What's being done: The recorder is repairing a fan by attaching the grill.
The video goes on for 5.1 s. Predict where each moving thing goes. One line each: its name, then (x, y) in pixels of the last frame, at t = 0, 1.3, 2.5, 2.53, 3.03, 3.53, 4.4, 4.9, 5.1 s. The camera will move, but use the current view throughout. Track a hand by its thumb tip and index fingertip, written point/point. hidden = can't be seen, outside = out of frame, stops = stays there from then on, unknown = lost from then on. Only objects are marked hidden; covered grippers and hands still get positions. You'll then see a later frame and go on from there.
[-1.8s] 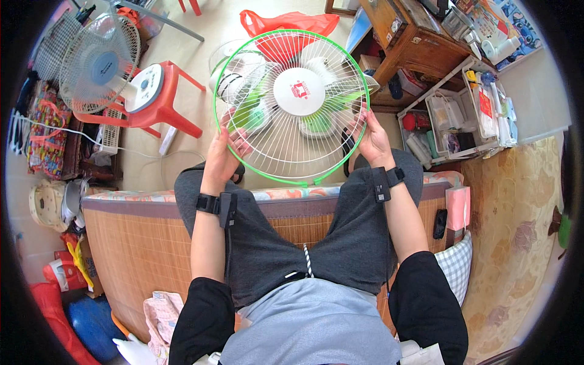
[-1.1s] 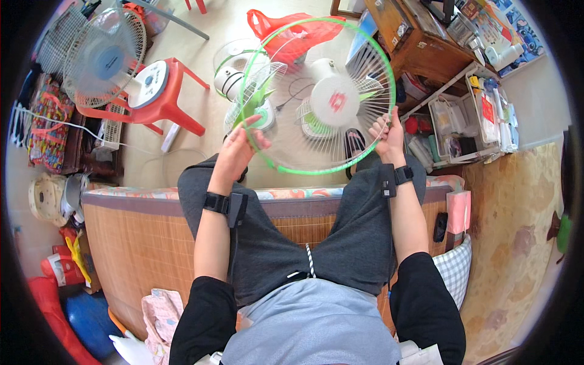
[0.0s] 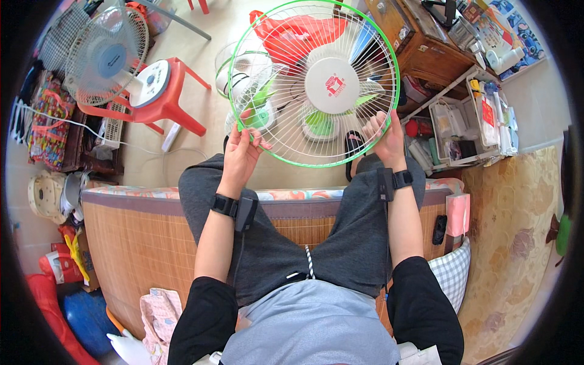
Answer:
green-rimmed front fan grill: (321, 84) (316, 121) (311, 104) (310, 104) (309, 107) (308, 108) (317, 112) stops
left hand: (243, 129)/(249, 111) (231, 124)/(244, 116) (235, 127)/(240, 113) (234, 127)/(238, 113) (235, 126)/(237, 111) (229, 125)/(231, 109) (229, 129)/(236, 111) (241, 129)/(240, 112) (239, 129)/(239, 113)
right hand: (393, 110)/(386, 128) (394, 108)/(391, 125) (386, 108)/(378, 117) (385, 109)/(376, 114) (384, 109)/(378, 99) (384, 110)/(380, 98) (391, 109)/(380, 109) (397, 107)/(386, 112) (397, 107)/(386, 112)

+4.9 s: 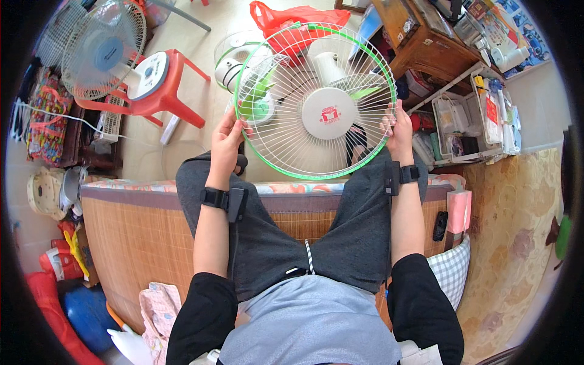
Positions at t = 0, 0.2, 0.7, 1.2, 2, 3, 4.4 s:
green-rimmed front fan grill: (320, 106) (321, 105) (312, 105) (293, 102) (292, 101) (317, 132) (308, 145)
left hand: (241, 121)/(240, 104) (238, 120)/(239, 104) (231, 118)/(234, 103) (205, 119)/(209, 106) (201, 121)/(204, 105) (220, 117)/(231, 102) (214, 122)/(229, 103)
right hand: (401, 101)/(390, 106) (401, 101)/(390, 106) (396, 102)/(386, 108) (372, 120)/(367, 96) (364, 133)/(362, 100) (389, 116)/(390, 122) (380, 118)/(375, 104)

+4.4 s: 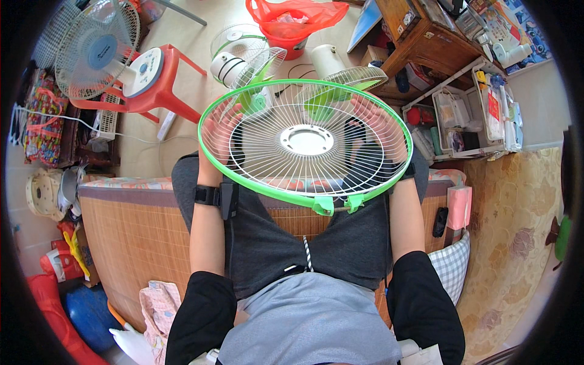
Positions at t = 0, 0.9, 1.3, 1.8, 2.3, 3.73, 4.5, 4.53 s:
green-rimmed front fan grill: (306, 141) (306, 139) (305, 143) (318, 86) (336, 97) (354, 117) (350, 121) (350, 121)
left hand: (208, 118)/(224, 98) (205, 114)/(223, 98) (203, 120)/(226, 95) (232, 115)/(251, 114) (265, 115)/(277, 119) (305, 122)/(310, 116) (302, 133)/(306, 121) (302, 134)/(305, 122)
right hand: (379, 112)/(375, 98) (387, 106)/(376, 97) (390, 100)/(376, 93) (391, 102)/(371, 105) (398, 104)/(379, 108) (402, 97)/(389, 99) (398, 99)/(384, 103) (398, 99)/(384, 103)

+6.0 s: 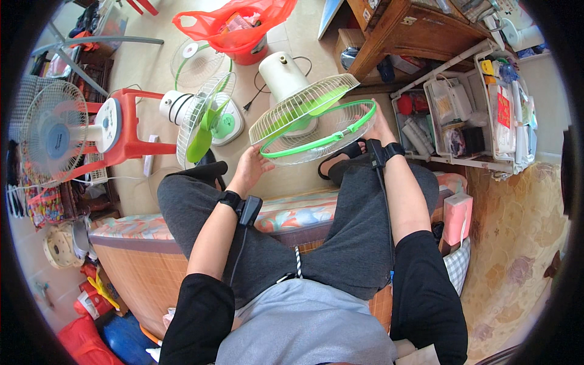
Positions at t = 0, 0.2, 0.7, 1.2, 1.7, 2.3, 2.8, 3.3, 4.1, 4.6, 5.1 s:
green-rimmed front fan grill: (319, 134) (318, 133) (316, 131) (312, 130) (315, 127) (310, 126) (306, 124) (306, 124) (292, 124) (286, 138) (283, 144)
white table fan with green blades: (295, 97) (295, 97) (295, 97) (295, 97) (295, 97) (295, 97) (295, 96) (294, 96) (284, 98) (275, 115) (273, 125)
left hand: (258, 149)/(268, 144) (261, 149)/(268, 147) (265, 148)/(266, 146) (261, 145)/(261, 146) (261, 143)/(265, 145) (244, 144)/(262, 141) (242, 138)/(259, 137) (244, 139)/(254, 134) (229, 139)/(236, 133) (222, 152)/(230, 148) (219, 152)/(227, 148)
right hand: (375, 99)/(358, 104) (373, 98)/(355, 105) (370, 92)/(350, 98) (367, 90)/(348, 95) (368, 90)/(349, 94) (365, 88)/(349, 92) (362, 90)/(347, 94) (360, 91)/(345, 96) (354, 90)/(335, 93) (339, 101)/(320, 105) (334, 114)/(317, 115)

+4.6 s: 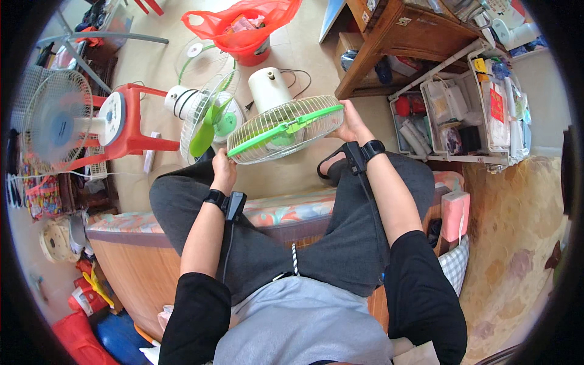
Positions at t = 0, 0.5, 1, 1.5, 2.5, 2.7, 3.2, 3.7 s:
left hand: (224, 147)/(232, 144) (221, 147)/(229, 144) (219, 142)/(232, 137) (218, 142)/(231, 138) (228, 163)/(224, 150) (229, 159)/(224, 148) stops
right hand: (339, 100)/(321, 103) (334, 112)/(317, 113) (340, 109)/(322, 114) (341, 108)/(322, 115) (341, 107)/(323, 116) (341, 107)/(323, 117) stops

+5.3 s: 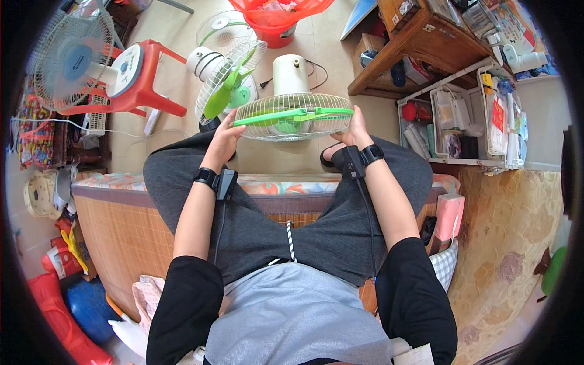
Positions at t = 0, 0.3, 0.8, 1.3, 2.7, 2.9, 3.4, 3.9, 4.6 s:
left hand: (242, 128)/(239, 110) (242, 125)/(243, 110) (234, 120)/(242, 112) (231, 118)/(238, 113) stops

